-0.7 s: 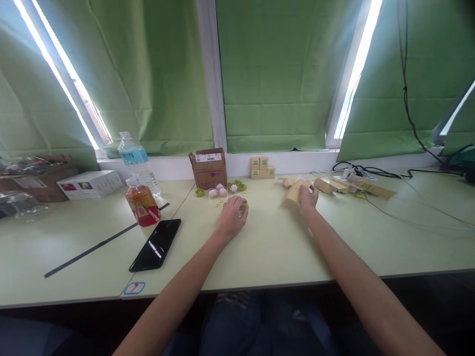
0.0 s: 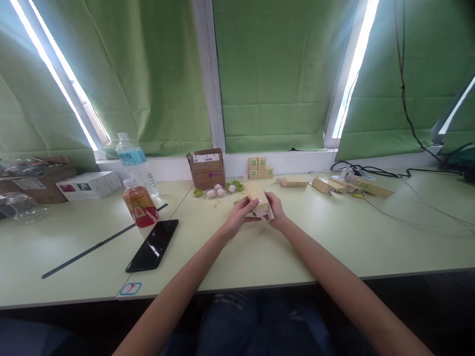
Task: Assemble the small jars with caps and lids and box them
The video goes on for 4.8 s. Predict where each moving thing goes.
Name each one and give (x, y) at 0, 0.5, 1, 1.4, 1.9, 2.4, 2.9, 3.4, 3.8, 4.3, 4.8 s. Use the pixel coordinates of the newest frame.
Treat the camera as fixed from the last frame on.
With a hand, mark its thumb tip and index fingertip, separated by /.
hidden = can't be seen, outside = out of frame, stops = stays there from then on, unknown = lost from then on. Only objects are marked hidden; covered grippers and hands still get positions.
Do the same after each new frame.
small kraft box with green label: (258, 201) (255, 194) (263, 191) (255, 201) (248, 195) (249, 192) (251, 192) (252, 191) (251, 190) (255, 188) (259, 198)
left hand: (258, 199)/(260, 196) (266, 202)/(256, 199) (267, 207)/(258, 185) (261, 202)/(255, 189) (251, 191)/(245, 183) (253, 195)/(249, 183) (250, 192)/(252, 184) (258, 197)/(254, 184) (257, 195)/(254, 187) (262, 206)/(253, 180) (262, 207)/(260, 196)
right hand: (262, 189)/(251, 192) (259, 195)/(258, 194) (267, 188)/(261, 194) (263, 188)/(259, 195) (262, 196)/(257, 191) (253, 196)/(252, 186) (257, 192)/(254, 184) (258, 191)/(255, 184) (258, 191)/(257, 186) (253, 197)/(256, 188) (260, 204)/(256, 196)

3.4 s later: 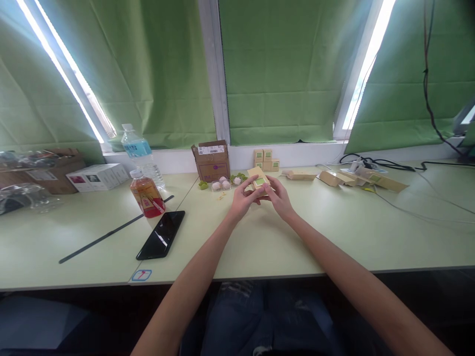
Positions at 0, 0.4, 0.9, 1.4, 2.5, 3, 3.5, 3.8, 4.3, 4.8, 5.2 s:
small jar with green lid: (243, 197) (243, 197) (243, 197) (243, 197) (243, 197) (243, 197) (243, 197) (245, 198) (237, 178) (256, 186) (255, 190)
small kraft box with green label: (259, 183) (258, 183) (262, 180) (265, 191) (267, 204) (266, 203) (263, 201) (263, 203) (254, 202) (257, 203) (257, 206)
left hand: (265, 189)/(260, 176) (263, 188)/(260, 180) (268, 199)/(260, 172) (268, 200)/(266, 189) (270, 201)/(267, 191) (266, 203)/(261, 197) (255, 194)/(254, 191) (248, 206)/(248, 191) (245, 179)/(236, 168) (263, 193)/(256, 183) (261, 196)/(259, 184)
right hand: (265, 183)/(262, 176) (264, 183)/(263, 179) (259, 190)/(262, 181) (266, 197)/(262, 188) (270, 190)/(265, 199) (271, 190)/(266, 199) (269, 187)/(265, 198) (266, 187)/(262, 194) (256, 195)/(259, 201) (262, 194)/(259, 200) (261, 195)/(256, 200)

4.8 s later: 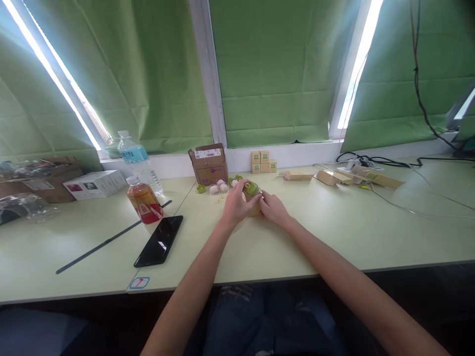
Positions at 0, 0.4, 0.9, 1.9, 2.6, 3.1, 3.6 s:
left hand: (260, 195)/(253, 185) (258, 199)/(256, 186) (258, 201)/(256, 191) (252, 194)/(252, 197) (255, 197)/(254, 199) (256, 198)/(253, 202) (256, 200)/(252, 203)
right hand: (259, 196)/(257, 202) (258, 197)/(253, 203) (255, 210)/(250, 201) (256, 205)/(255, 196) (256, 206)/(253, 193) (257, 199)/(251, 194) (255, 208)/(248, 193)

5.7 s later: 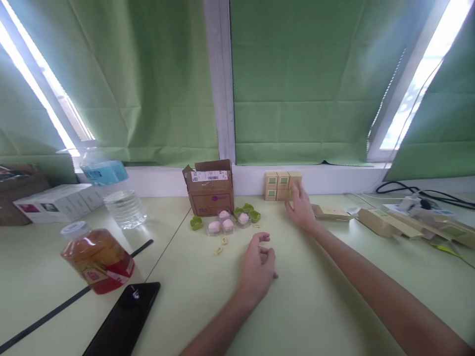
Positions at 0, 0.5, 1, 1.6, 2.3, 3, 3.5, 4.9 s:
small clear jar with pink cap: (243, 221) (251, 238) (262, 266) (280, 280) (283, 282) (259, 271) stops
green plastic lid: (254, 217) (254, 217) (254, 217) (254, 217) (254, 217) (254, 217) (254, 217) (307, 256)
tiny yellow plastic piece: (218, 251) (219, 248) (219, 245) (257, 277) (244, 261) (242, 256) hidden (288, 277)
left hand: (273, 251)/(270, 239) (228, 243)/(221, 229) (217, 253)/(220, 251) (261, 262)/(255, 258) (249, 261)/(251, 255) (243, 262)/(245, 252) (243, 254)/(245, 248) (306, 280)/(300, 274)
right hand: (287, 199)/(292, 182) (241, 229)/(235, 220) (261, 271)/(263, 273) (274, 293)/(276, 254) (274, 296)/(273, 263) (303, 267)/(296, 263) (275, 241)/(269, 225) (296, 258)/(296, 242)

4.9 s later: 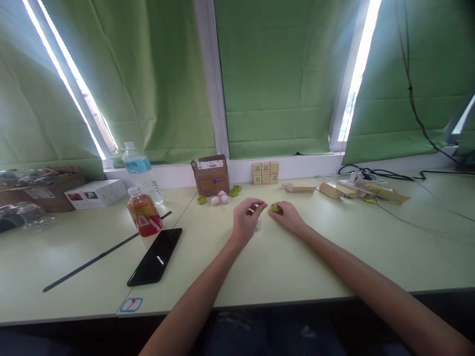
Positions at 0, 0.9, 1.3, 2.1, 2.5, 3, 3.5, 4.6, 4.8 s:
green plastic lid: (276, 209) (268, 224) (268, 224) (268, 224) (266, 221) stops
tiny yellow plastic piece: (256, 206) (265, 213) (264, 214) (267, 213) hidden hidden hidden hidden hidden
left hand: (265, 204)/(263, 205) (269, 213)/(262, 214) (265, 217)/(265, 219) (271, 220)/(266, 215) (271, 233)/(267, 215) stops
right hand: (270, 211)/(271, 203) (267, 212)/(264, 213) (267, 212)/(266, 216) (269, 212)/(268, 212) (268, 222)/(269, 221) (269, 222)/(270, 224) stops

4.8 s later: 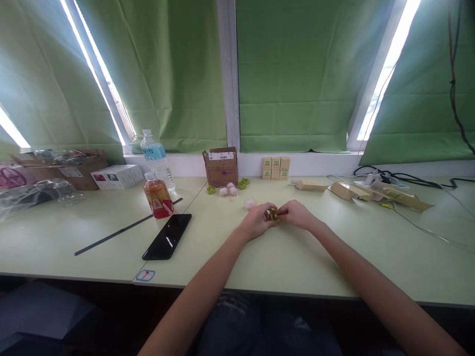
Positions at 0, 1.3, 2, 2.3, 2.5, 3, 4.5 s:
green plastic lid: (272, 214) (273, 206) (274, 205) (276, 202) (272, 202) (272, 206) (276, 208)
left hand: (277, 225)/(277, 211) (277, 208)/(269, 202) (275, 205)/(266, 198) (276, 213)/(273, 211) (270, 209)/(270, 211) (271, 213)/(270, 217) (259, 209)/(256, 199)
right hand: (277, 218)/(276, 221) (272, 211)/(270, 205) (272, 210)/(275, 210) (272, 206)/(277, 208) (270, 205)/(275, 212) (272, 203)/(272, 210) (273, 214)/(270, 202)

